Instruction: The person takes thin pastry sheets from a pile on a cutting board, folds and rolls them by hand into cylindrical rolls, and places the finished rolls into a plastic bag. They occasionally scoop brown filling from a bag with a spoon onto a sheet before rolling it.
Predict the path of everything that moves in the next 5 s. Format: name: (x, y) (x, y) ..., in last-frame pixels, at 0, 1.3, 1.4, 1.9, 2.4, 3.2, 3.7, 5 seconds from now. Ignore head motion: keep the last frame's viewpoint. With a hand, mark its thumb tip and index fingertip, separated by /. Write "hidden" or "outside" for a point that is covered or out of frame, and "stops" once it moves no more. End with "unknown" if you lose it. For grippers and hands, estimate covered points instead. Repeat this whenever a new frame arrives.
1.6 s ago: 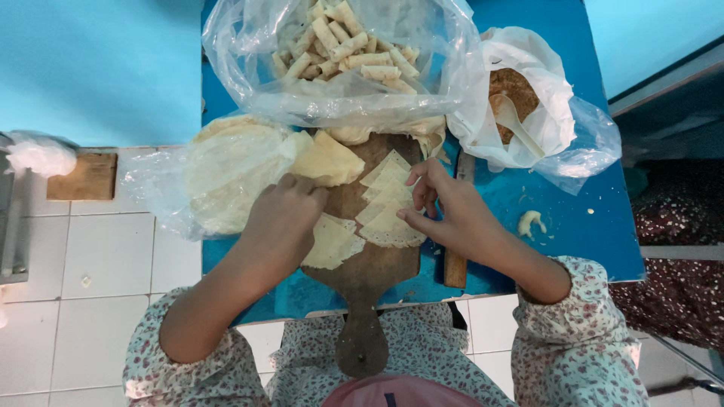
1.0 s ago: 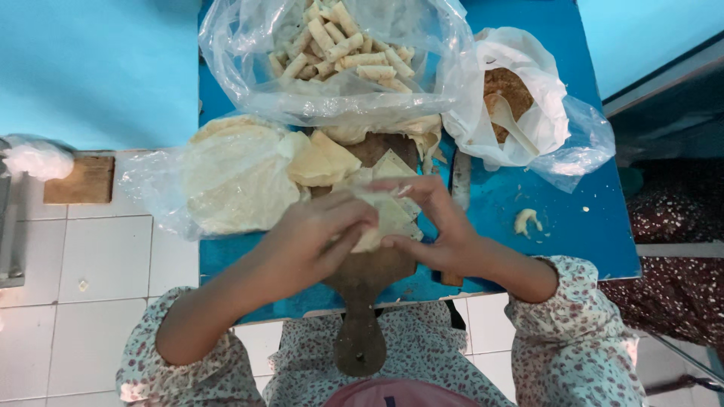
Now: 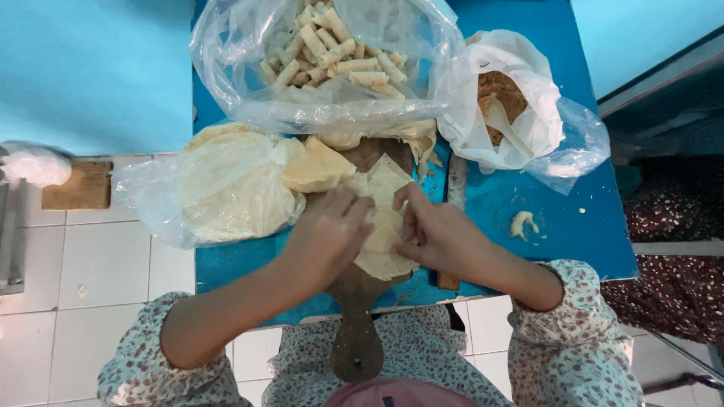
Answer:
thin triangular pastry sheet: (352, 188) (391, 261) (391, 276) (382, 267) (394, 267) stops
left hand: (362, 230)/(370, 202) (388, 271)/(390, 223) (382, 274)/(389, 230) (360, 263)/(373, 220) (377, 259)/(387, 237) (369, 280)/(378, 257) (374, 290)/(371, 258) (371, 288)/(362, 259)
right hand: (398, 250)/(401, 207) (404, 277)/(420, 240) (399, 279)/(415, 238) (390, 273)/(408, 227) (542, 257)/(533, 222) (549, 250)/(535, 227) (408, 261)/(380, 239) (411, 249)/(378, 225)

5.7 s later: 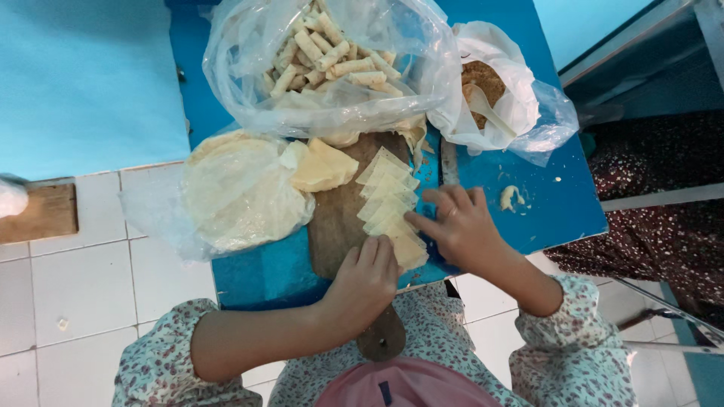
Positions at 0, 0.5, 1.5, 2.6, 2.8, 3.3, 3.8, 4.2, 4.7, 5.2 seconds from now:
left hand: (392, 272)/(380, 249) (381, 253)/(383, 232) (379, 232)/(375, 222) (377, 231)/(373, 215) stops
right hand: (435, 225)/(407, 210) (426, 221)/(392, 197) (421, 197)/(385, 173) (423, 184)/(383, 161) (420, 183)/(385, 163) (423, 176)/(387, 153) (415, 173)/(386, 148) (424, 180)/(378, 157) (421, 169)/(385, 147) (467, 134)/(472, 119)

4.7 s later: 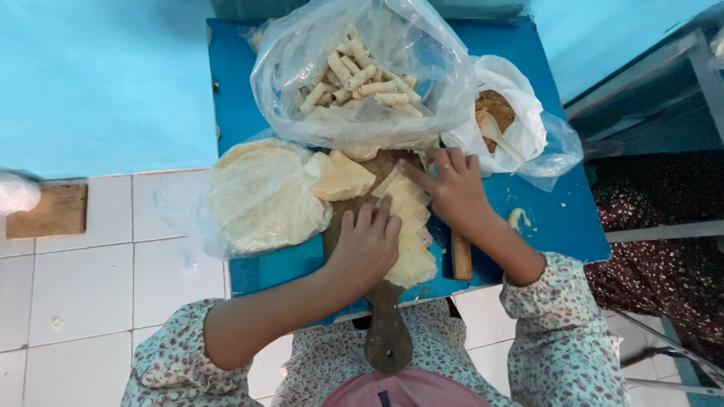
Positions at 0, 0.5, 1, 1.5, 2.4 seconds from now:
translucent white plastic spoon: (498, 136) (498, 136) (513, 126) (509, 127) (529, 135)
left hand: (388, 239)/(386, 223) (393, 241)/(388, 223) (400, 245)/(394, 226) (403, 245)/(398, 229) (392, 278)/(380, 255)
right hand: (437, 184)/(404, 162) (482, 154)/(488, 140) (520, 138)/(534, 105) (522, 129)/(532, 97) (550, 133)/(580, 107)

